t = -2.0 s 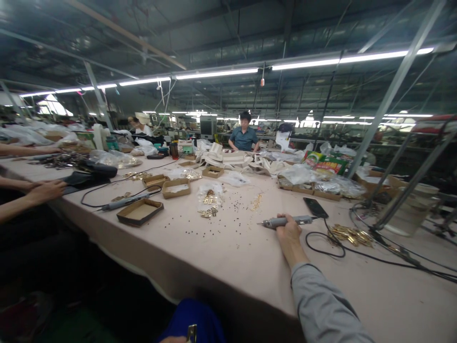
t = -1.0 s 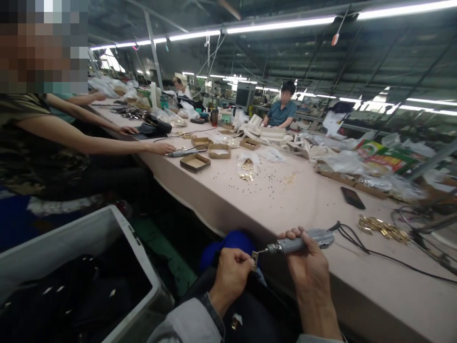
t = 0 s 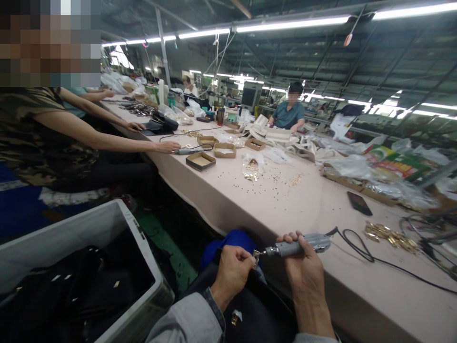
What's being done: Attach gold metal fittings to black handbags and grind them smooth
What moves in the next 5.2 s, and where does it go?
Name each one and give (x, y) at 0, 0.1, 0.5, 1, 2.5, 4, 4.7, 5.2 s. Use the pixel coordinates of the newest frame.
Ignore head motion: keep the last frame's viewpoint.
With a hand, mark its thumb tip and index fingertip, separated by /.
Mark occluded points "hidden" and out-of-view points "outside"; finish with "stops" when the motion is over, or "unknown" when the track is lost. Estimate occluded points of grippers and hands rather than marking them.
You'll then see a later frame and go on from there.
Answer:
grey corded electric screwdriver: (300, 247) (300, 247) (300, 248) (302, 248) (302, 247) (302, 249) (312, 253) (312, 254)
right hand: (300, 237)/(301, 235) (300, 237)/(301, 235) (300, 237)/(301, 236) (302, 238)/(303, 236) (300, 238)/(302, 236) (301, 239)/(303, 238) (311, 242)/(315, 239) (309, 244)/(314, 240)

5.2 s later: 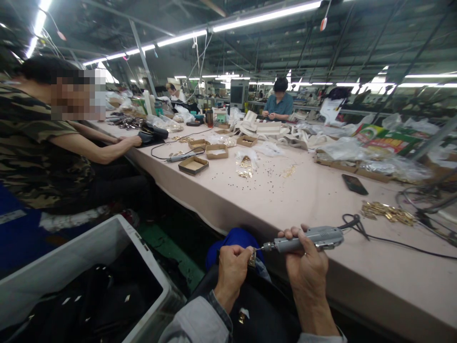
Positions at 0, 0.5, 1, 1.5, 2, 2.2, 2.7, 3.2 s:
grey corded electric screwdriver: (304, 241) (303, 241) (304, 241) (306, 240) (304, 238) (303, 236) (287, 230) (322, 200)
left hand: (252, 247)/(252, 263) (252, 247)/(251, 263) (252, 247)/(251, 263) (252, 247)/(252, 263) (252, 253)/(253, 263) (251, 257)/(255, 262) (254, 260)/(258, 265) (253, 255)/(256, 260)
right hand: (300, 232)/(306, 227) (298, 232)/(305, 228) (297, 231)/(306, 227) (291, 232)/(303, 224) (287, 233)/(299, 224) (284, 232)/(295, 223) (266, 233)/(274, 220) (316, 193)/(316, 189)

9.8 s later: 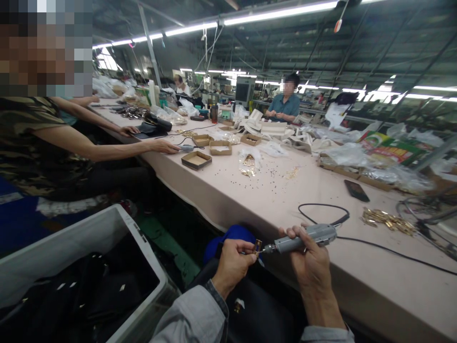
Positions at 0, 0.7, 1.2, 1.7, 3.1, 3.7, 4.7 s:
grey corded electric screwdriver: (301, 240) (304, 241) (307, 243) (311, 245) (311, 246) (312, 248) (313, 250)
right hand: (300, 228)/(305, 225) (301, 230)/(307, 227) (302, 233)/(308, 227) (306, 235)/(314, 230) (306, 237)/(312, 230) (304, 239)/(313, 231) (299, 241)/(311, 231)

